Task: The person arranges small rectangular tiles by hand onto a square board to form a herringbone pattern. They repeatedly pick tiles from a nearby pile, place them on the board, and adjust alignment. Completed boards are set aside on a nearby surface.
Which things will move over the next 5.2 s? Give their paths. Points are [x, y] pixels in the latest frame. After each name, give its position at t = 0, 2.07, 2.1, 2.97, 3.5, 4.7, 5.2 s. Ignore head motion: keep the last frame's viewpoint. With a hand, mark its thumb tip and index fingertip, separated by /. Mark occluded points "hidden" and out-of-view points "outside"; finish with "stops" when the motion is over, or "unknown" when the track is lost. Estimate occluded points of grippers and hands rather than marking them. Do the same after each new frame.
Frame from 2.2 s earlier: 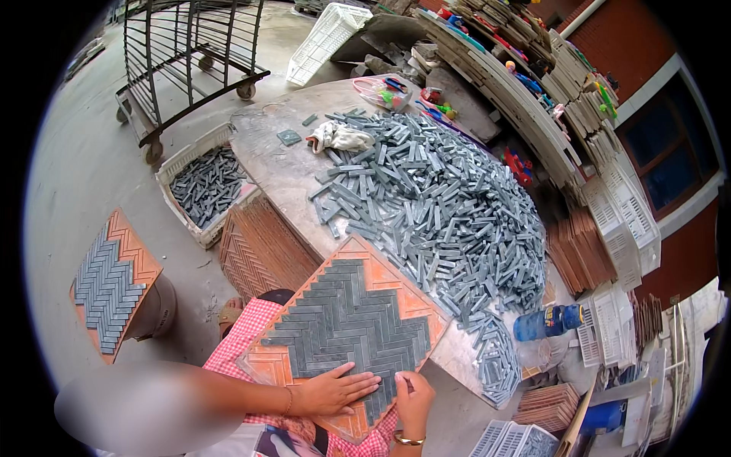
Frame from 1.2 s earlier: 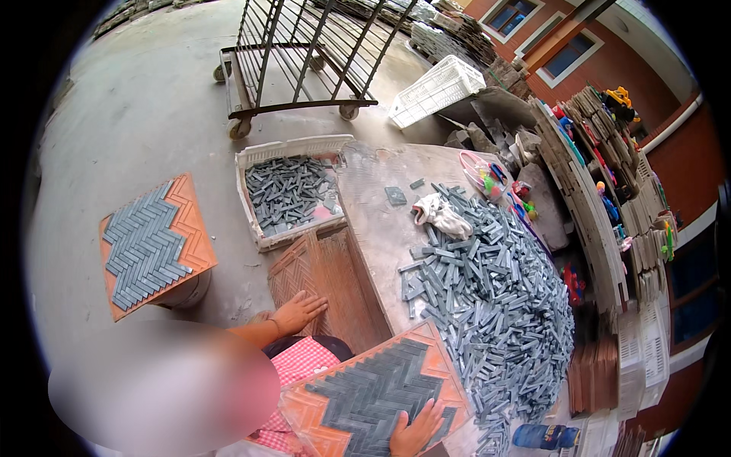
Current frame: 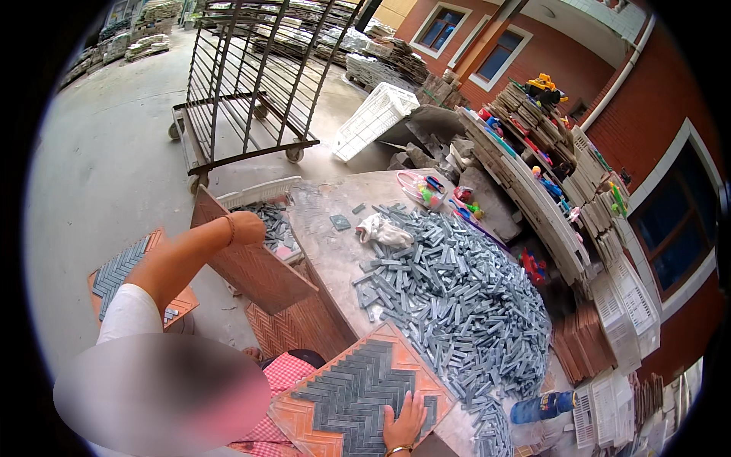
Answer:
dusty orange herringbone mould board: [249, 254] [371, 415] [371, 415] [371, 412] [369, 409] [361, 409] [363, 407]
left hand: [253, 241]/[250, 240] [316, 383]/[323, 387] [316, 383]/[324, 387] [323, 377]/[329, 371] [319, 377]/[326, 368] [308, 379]/[318, 364] [343, 361]/[348, 334]
right hand: [388, 411]/[413, 394] outside outside outside outside outside [405, 428]/[432, 422]

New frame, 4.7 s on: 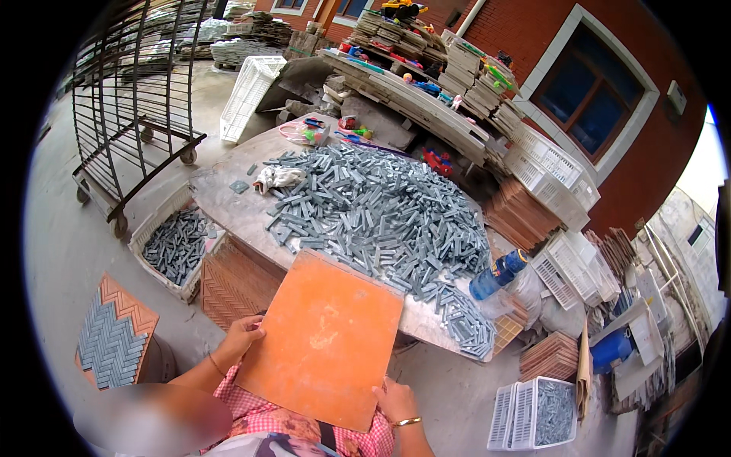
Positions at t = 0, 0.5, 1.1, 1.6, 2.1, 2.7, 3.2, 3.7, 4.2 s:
left hand: [266, 333]/[269, 317] [288, 304]/[281, 279] [284, 304]/[279, 280] [316, 278]/[318, 260] [293, 291]/[283, 276] [293, 308]/[296, 309] stops
right hand: [374, 386]/[393, 372] [374, 342]/[396, 327] [374, 341]/[392, 326] [372, 301]/[383, 290] [380, 338]/[402, 331] [370, 349]/[368, 345] [353, 303]/[356, 295] [359, 296]/[361, 295] [406, 336]/[411, 333]

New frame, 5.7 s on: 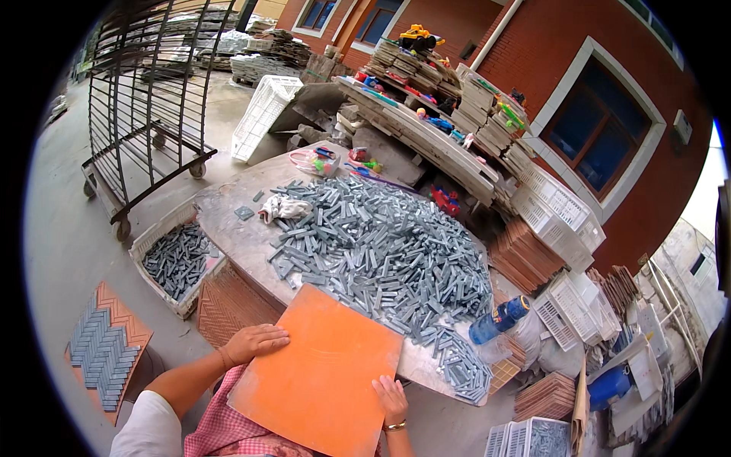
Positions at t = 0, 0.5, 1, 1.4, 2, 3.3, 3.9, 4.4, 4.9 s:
orange herringbone mould board: [320, 371] [322, 368] [325, 370] [327, 356] [404, 258] [378, 260] stops
dusty orange herringbone mould board: hidden hidden hidden [292, 403] [292, 403] [330, 346] [320, 365] [318, 365] [316, 361]
left hand: [272, 349]/[288, 342] [299, 335]/[306, 307] [265, 403]/[263, 368] [234, 321]/[277, 293] [323, 256]/[331, 252] [275, 350]/[278, 317] [267, 421]/[268, 381] [272, 412]/[279, 381] [265, 391]/[263, 358]
right hand: [378, 392]/[376, 381] [376, 375]/[397, 355] [345, 443]/[376, 423] [472, 441]/[460, 390] [422, 324]/[429, 327] [389, 374]/[401, 361] [356, 434]/[371, 414] [291, 429]/[302, 398] [344, 414]/[370, 391]

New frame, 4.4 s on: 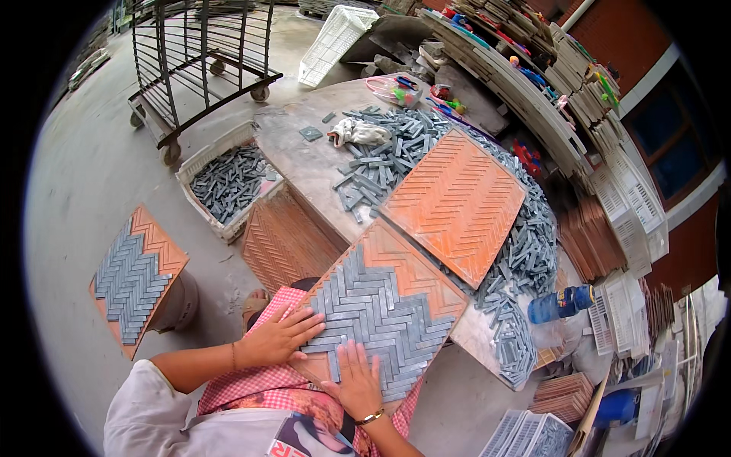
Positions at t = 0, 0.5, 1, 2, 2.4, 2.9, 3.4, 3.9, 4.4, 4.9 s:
dusty orange herringbone mould board: [373, 316] [374, 314] [368, 334] [380, 325] [374, 323] stops
left hand: [307, 358]/[322, 325] [304, 336]/[310, 297] [303, 280]/[318, 282] [300, 305]/[310, 278] [300, 301]/[306, 280] [298, 302]/[303, 286] [382, 323]/[400, 305] [409, 319]/[416, 307] [409, 322]/[416, 305] [402, 331]/[420, 312]
right hand: [324, 379]/[344, 347] [385, 372]/[419, 352] [442, 376]/[432, 359] [433, 383]/[441, 368] [427, 374]/[435, 360] [413, 376]/[416, 366] [435, 318]/[448, 309] [442, 319]/[446, 316] [434, 320]/[439, 319] [430, 321]/[435, 315]

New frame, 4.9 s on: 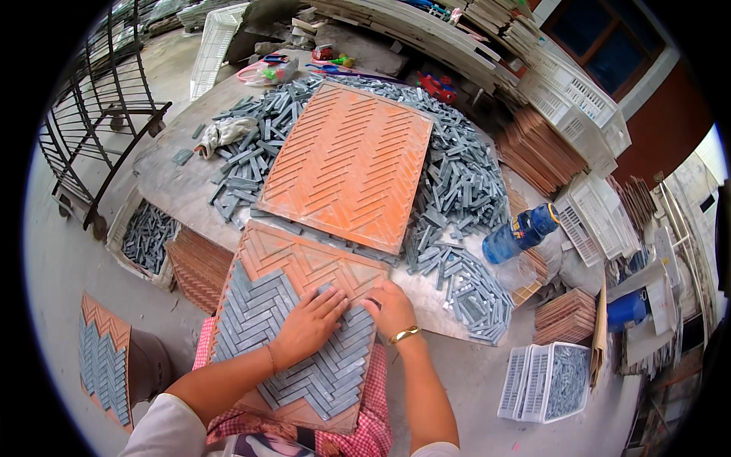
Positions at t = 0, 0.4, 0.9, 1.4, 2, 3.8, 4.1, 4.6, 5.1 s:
small grey rectangular tile: [361, 306] [349, 317] hidden hidden hidden hidden hidden hidden hidden
left hand: [336, 325]/[346, 299] [335, 331]/[346, 299] [327, 327]/[333, 293] [285, 322]/[285, 291] [265, 341]/[265, 322] [238, 329]/[237, 312] [272, 301]/[266, 266] [281, 310]/[273, 271] [272, 297]/[257, 258]
right hand: [364, 305]/[368, 296] [351, 318]/[355, 308] [345, 317]/[350, 312] [342, 310]/[344, 298] [345, 303]/[352, 300] [286, 334]/[306, 288] unknown

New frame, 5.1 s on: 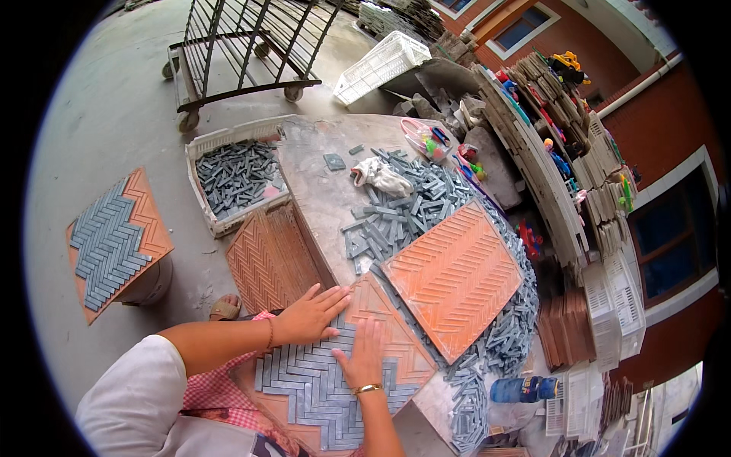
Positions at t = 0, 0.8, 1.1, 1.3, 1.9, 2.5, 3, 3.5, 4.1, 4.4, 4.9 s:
left hand: [338, 333]/[348, 296] [313, 378]/[327, 341] [309, 399]/[327, 362] [303, 407]/[324, 373] [293, 398]/[314, 361] [271, 386]/[286, 346] [275, 360]/[279, 317] [279, 394]/[295, 356] [298, 420]/[324, 396] [299, 391]/[322, 368] [251, 347]/[264, 326]
right hand: [333, 348]/[362, 319] [390, 423]/[391, 403] [379, 427]/[383, 409] [378, 431]/[383, 415] [366, 427]/[370, 411] [350, 425]/[360, 410] [346, 424]/[356, 410] [300, 412]/[336, 388] [345, 418]/[370, 403] [336, 430]/[343, 421] [295, 418]/[300, 409]

